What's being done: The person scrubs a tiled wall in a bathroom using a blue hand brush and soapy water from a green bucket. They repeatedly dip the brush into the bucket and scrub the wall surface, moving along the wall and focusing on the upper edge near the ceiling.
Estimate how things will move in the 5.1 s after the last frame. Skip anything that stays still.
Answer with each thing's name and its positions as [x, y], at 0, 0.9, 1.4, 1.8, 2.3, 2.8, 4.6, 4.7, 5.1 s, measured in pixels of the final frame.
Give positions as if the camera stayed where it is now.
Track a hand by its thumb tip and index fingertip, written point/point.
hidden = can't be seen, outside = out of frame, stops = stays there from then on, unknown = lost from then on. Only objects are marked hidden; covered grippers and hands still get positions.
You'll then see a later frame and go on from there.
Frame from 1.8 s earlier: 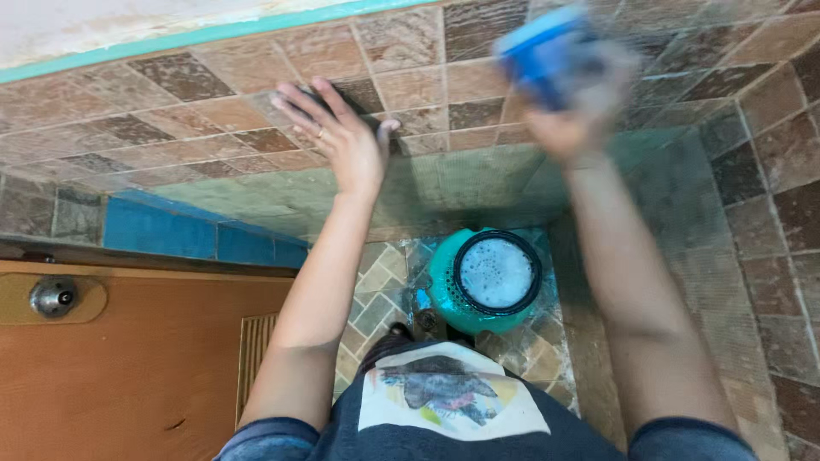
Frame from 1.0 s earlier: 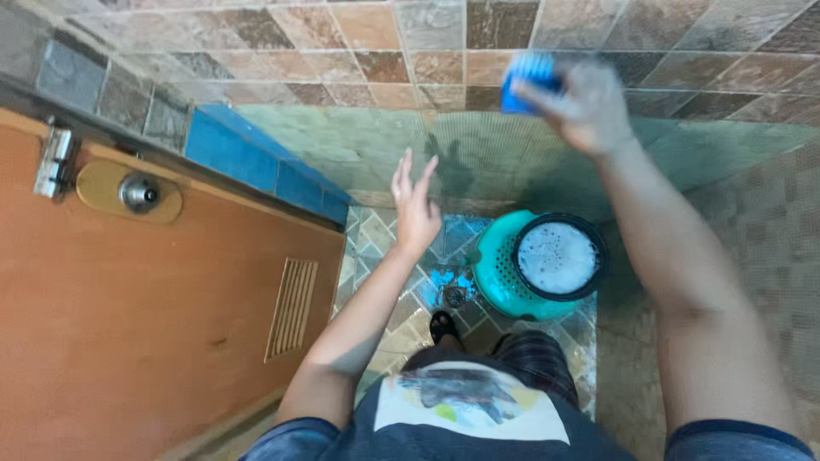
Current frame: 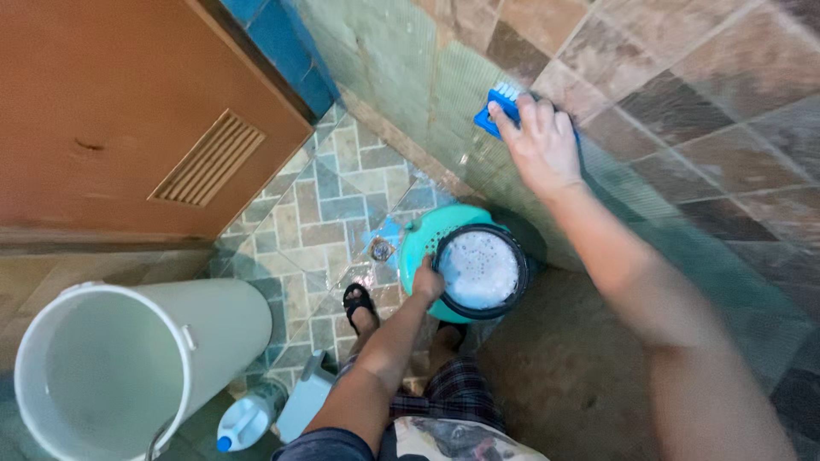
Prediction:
blue scrub brush: [505, 113] [472, 245] [465, 214] [493, 143] [464, 109] [441, 101] [537, 132] [623, 196] [566, 160]
small black bucket of suds: [479, 270] [456, 259] [467, 262] [469, 253] [465, 253] [460, 249] [471, 257] [471, 254] [480, 261]
left hand: [434, 273]/[430, 255] [418, 259]/[415, 240] [427, 256]/[428, 239] [427, 253]/[426, 232] [427, 255]/[425, 232] [428, 254]/[426, 234] [425, 244]/[427, 230] stops
right hand: [524, 153]/[505, 127] [484, 259]/[473, 244] [471, 231]/[473, 214] [493, 150]/[479, 129] [465, 134]/[452, 114] [451, 124]/[438, 106] [535, 144]/[541, 137] [611, 188]/[625, 189] [573, 186]/[573, 178]

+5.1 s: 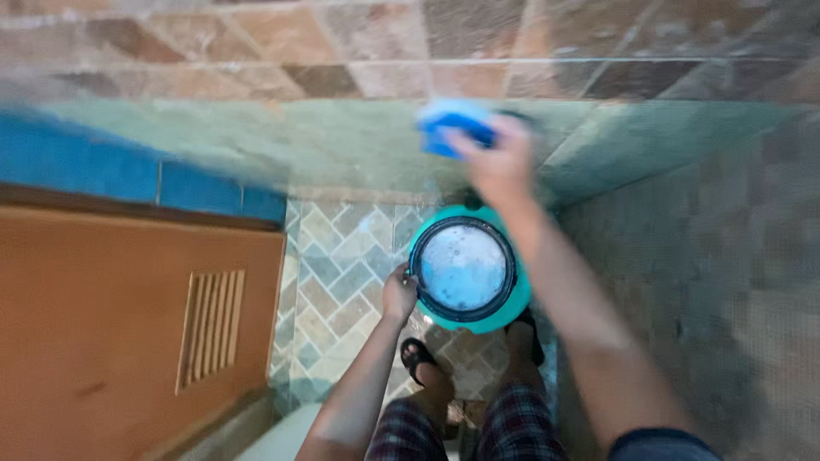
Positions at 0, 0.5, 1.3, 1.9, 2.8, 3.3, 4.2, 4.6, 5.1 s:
blue scrub brush: [457, 131] [488, 128] [654, 161] [644, 164] [622, 181] [619, 173] [561, 144] [568, 176] [584, 179]
small black bucket of suds: [463, 269] [474, 264] [491, 265] [492, 263] [491, 261] [494, 261] [489, 264] [494, 256] [493, 263]
left hand: [413, 279]/[408, 265] [428, 268]/[422, 255] [445, 258]/[444, 243] [446, 260]/[443, 244] [443, 260]/[443, 243] [447, 260]/[445, 244] [448, 260]/[450, 241] [449, 257]/[451, 239] [444, 261]/[442, 243]
right hand: [484, 148]/[476, 142] [508, 147]/[510, 132] [659, 162]/[635, 158] [658, 155]/[640, 157] [645, 163]/[626, 163] [630, 167]/[618, 166] [546, 160]/[541, 165] [564, 169]/[556, 168] [582, 171]/[578, 172]

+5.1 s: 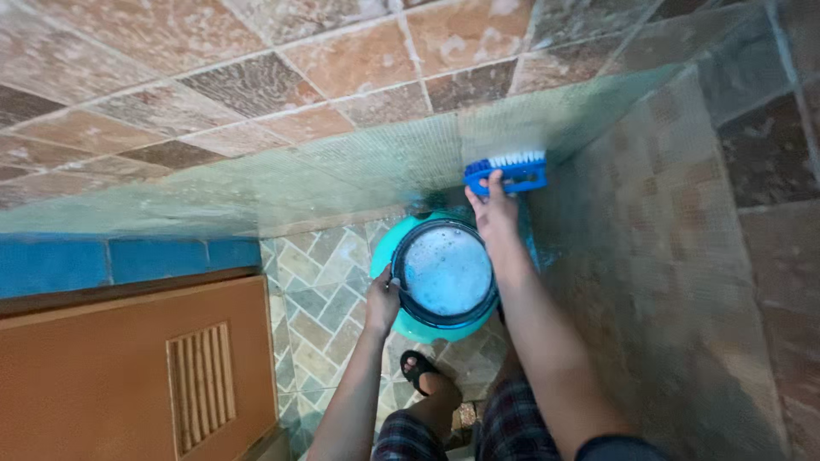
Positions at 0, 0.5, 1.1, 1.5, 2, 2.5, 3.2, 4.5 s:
blue scrub brush: [506, 173] [567, 145] [570, 142] [553, 143] [440, 172] [414, 199] [305, 178] [265, 219]
small black bucket of suds: [445, 273] [446, 273] [445, 275] [445, 273] [442, 281] [430, 305] [430, 302] [430, 297]
left hand: [394, 282]/[390, 263] [396, 279]/[389, 263] [397, 280]/[390, 263] [396, 281]/[392, 264] [394, 293]/[386, 278] [378, 316]/[372, 300] [377, 317]/[371, 302] [237, 222]/[253, 220]
right hand: [500, 166]/[501, 166] [565, 147]/[549, 147] [572, 145]/[558, 143] [555, 151]/[540, 151] [427, 177]/[443, 181] [388, 213]/[385, 212] [312, 204]/[315, 206] [359, 243]/[357, 240]

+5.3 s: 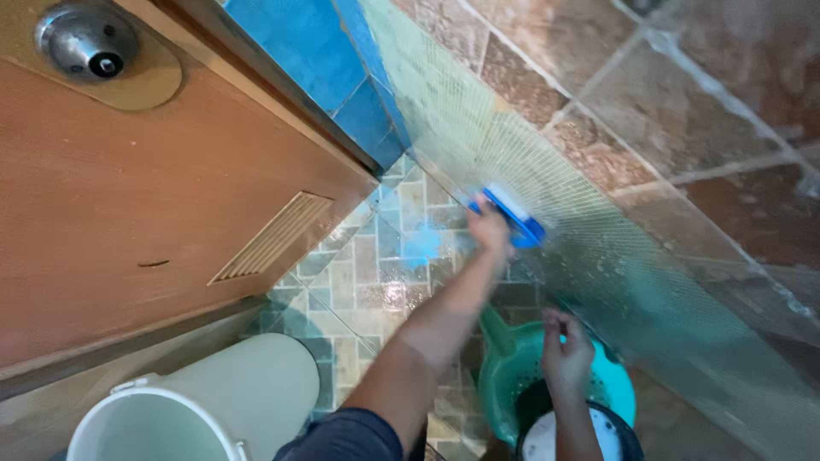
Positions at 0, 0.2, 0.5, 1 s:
blue scrub brush: [509, 216] [434, 141] [485, 180] [485, 140]
left hand: [467, 184]/[468, 184] [419, 134]/[422, 142] [450, 154]/[461, 163] [447, 116]/[463, 124]
right hand: [554, 323]/[552, 320] [547, 314]/[544, 311] [523, 313]/[520, 310] [559, 356]/[555, 349]

